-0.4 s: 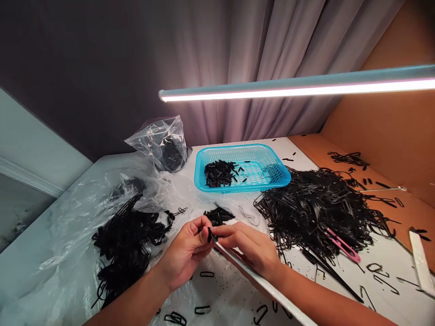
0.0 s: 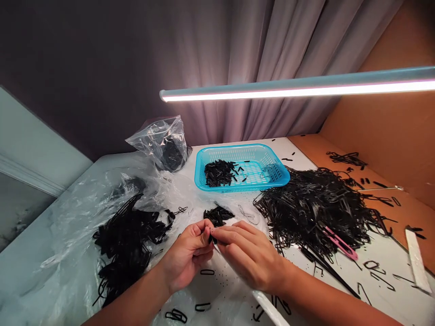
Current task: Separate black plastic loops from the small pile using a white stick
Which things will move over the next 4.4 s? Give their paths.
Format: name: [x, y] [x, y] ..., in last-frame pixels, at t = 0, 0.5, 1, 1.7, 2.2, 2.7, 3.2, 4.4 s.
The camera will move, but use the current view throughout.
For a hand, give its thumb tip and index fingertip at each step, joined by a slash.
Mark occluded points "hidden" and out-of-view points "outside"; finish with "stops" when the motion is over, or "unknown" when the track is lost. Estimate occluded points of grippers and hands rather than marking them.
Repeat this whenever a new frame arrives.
white stick: [255, 292] [278, 278] [258, 284] [246, 296] [270, 237] [259, 228] [261, 243] [264, 269]
black plastic loop: hidden hidden hidden hidden hidden hidden [218, 218] [211, 236]
left hand: [213, 227]/[207, 239] [213, 228]/[210, 239] [210, 225]/[210, 236] [212, 228]/[208, 232] [211, 233]/[211, 242] [204, 216]/[210, 224] [215, 225]/[216, 214] [210, 230]/[210, 233]
right hand: [225, 256]/[220, 256] [232, 234]/[230, 235] [224, 249]/[220, 252] [221, 256]/[215, 254] [232, 212]/[233, 216] [229, 223]/[234, 227] [226, 227]/[225, 227] [224, 245]/[222, 248]

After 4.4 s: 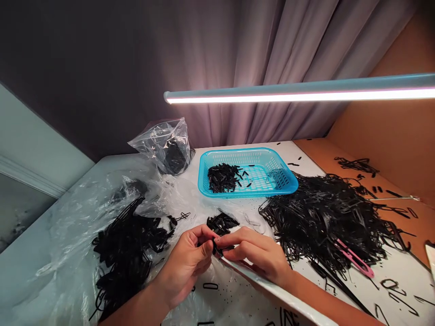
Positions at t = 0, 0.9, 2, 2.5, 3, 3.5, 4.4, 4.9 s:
white stick: [277, 292] [285, 289] [286, 282] [260, 301] [290, 249] [263, 252] [285, 292] [279, 296]
black plastic loop: [216, 248] [215, 247] [216, 252] [217, 256] [215, 246] [189, 246] hidden hidden
left hand: [215, 241]/[215, 244] [217, 243]/[216, 247] [217, 244]/[217, 249] [218, 245]/[216, 251] [217, 242]/[220, 239] [198, 220]/[204, 230] [213, 236]/[213, 234] [215, 237]/[215, 239]
right hand: [231, 261]/[228, 263] [230, 262]/[228, 259] [230, 264]/[232, 264] [232, 266]/[227, 271] [242, 228]/[243, 233] [233, 247]/[236, 251] [233, 259]/[233, 260] [233, 262]/[231, 264]

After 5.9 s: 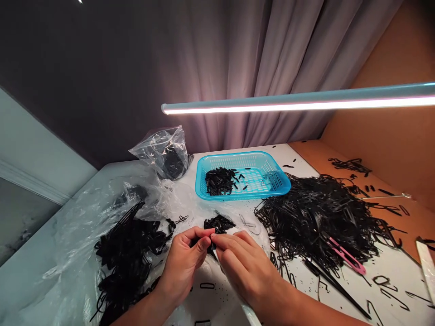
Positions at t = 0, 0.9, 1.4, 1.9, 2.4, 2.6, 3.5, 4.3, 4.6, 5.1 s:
white stick: [241, 297] [261, 289] [248, 291] [262, 239] [264, 253] [256, 285] [265, 286] [276, 278] [271, 283] [247, 288]
black plastic loop: [212, 245] [211, 244] [211, 241] [189, 246] hidden hidden hidden hidden hidden hidden
black plastic loop: hidden hidden hidden hidden [219, 231] [214, 240] [212, 242] [213, 240] [214, 242] [214, 244]
left hand: [213, 239]/[212, 233] [212, 242]/[210, 235] [213, 244]/[209, 238] [200, 226]/[206, 223] [213, 233]/[214, 224] [216, 237]/[216, 232] [212, 238]/[212, 241] [212, 237]/[212, 232] [213, 239]/[213, 238] [213, 240]/[206, 246]
right hand: [224, 260]/[218, 263] [225, 259]/[221, 260] [228, 256]/[223, 259] [234, 234]/[239, 238] [228, 235]/[227, 235] [224, 250]/[222, 255] [226, 253]/[224, 256] [227, 251]/[225, 253] [224, 256]/[222, 256] [224, 254]/[215, 251]

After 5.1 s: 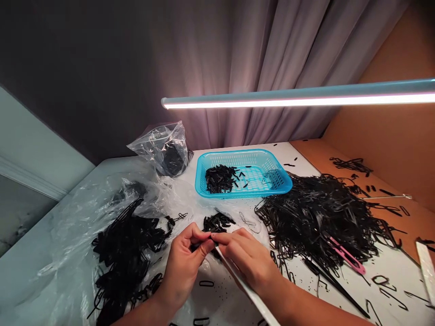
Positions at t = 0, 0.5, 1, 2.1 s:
white stick: [247, 288] [280, 273] [276, 286] [259, 236]
black plastic loop: [213, 243] [207, 241] [209, 245] [182, 247]
left hand: [213, 238]/[205, 244] [207, 239]/[201, 241] [210, 241]/[204, 244] [187, 215]/[185, 239]
right hand: [224, 253]/[215, 250] [227, 253]/[228, 256] [224, 260]/[223, 261] [236, 237]/[238, 241]

